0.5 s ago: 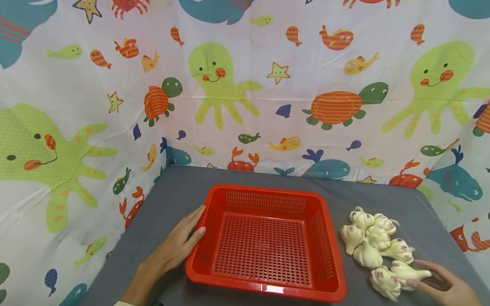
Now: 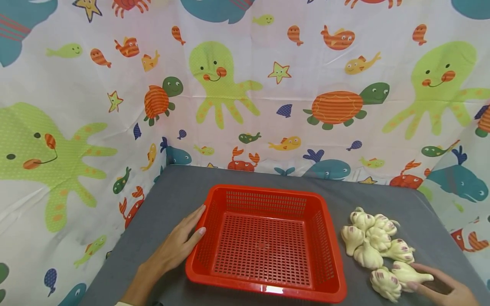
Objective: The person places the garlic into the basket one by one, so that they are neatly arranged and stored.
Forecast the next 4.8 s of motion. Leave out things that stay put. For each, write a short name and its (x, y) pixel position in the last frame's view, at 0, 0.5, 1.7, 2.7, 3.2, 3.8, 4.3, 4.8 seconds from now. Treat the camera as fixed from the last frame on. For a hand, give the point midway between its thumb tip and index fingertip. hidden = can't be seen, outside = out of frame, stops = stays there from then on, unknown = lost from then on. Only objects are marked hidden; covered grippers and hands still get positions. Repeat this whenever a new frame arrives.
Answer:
white garlic bulb: (407, 276) hidden (388, 250) (349, 226) (334, 215) (317, 207) (306, 202) (295, 199)

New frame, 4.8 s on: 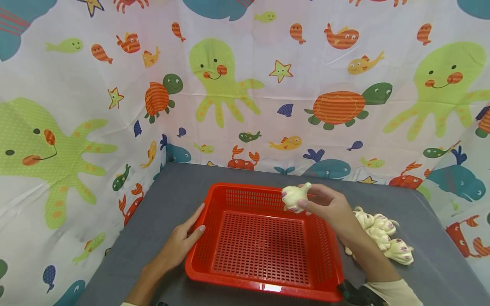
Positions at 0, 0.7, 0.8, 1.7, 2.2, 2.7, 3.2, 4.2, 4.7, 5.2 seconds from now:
white garlic bulb: (295, 198) (277, 199) (275, 200) (254, 206) (248, 209) (242, 212) (239, 212) (233, 215) stops
right hand: (300, 195) (281, 196) (278, 196) (258, 201) (251, 204) (245, 206) (242, 207) (235, 211) stops

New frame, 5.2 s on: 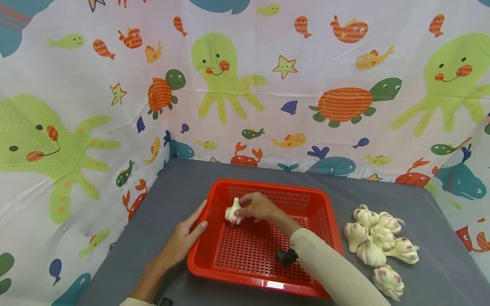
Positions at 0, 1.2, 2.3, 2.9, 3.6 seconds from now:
right hand: (238, 207) (260, 201) (302, 214) (327, 219) (359, 228)

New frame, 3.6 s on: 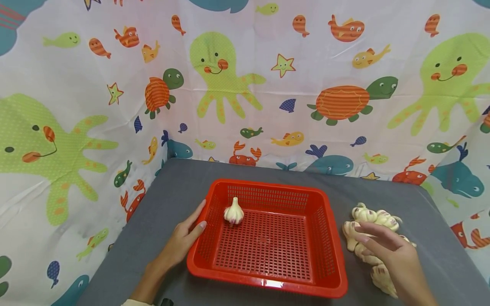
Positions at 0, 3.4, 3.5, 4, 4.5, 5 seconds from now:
white garlic bulb: (384, 280) (390, 268) (390, 266) (381, 250) (371, 240) (361, 229)
right hand: (357, 227) (396, 262) (397, 258) (387, 244) (376, 237) (368, 228)

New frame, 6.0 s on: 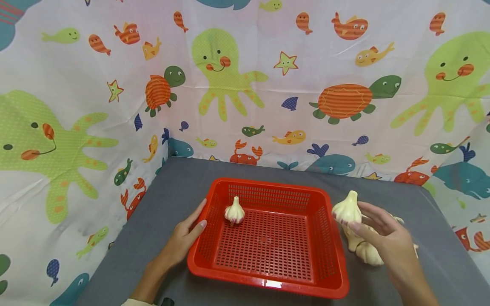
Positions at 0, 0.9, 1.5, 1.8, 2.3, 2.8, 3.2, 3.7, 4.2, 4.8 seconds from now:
white garlic bulb: (348, 210) (325, 194) (308, 186) (298, 187) (287, 189) (276, 192) (269, 196) (261, 202) (256, 205) (254, 210)
right hand: (354, 210) (330, 194) (314, 186) (304, 187) (292, 188) (280, 191) (274, 194) (265, 201) (260, 203) (257, 209)

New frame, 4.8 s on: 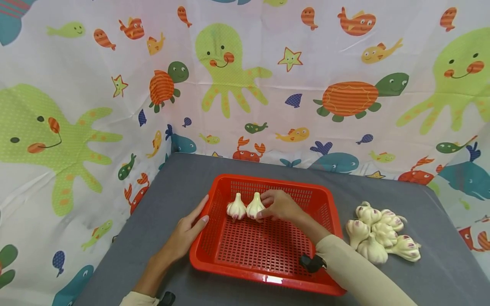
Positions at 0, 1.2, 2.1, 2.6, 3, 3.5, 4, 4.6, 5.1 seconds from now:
right hand: (259, 206) (258, 207) (264, 199) (277, 198) (290, 202) (305, 207) (328, 213) (350, 223) (369, 235)

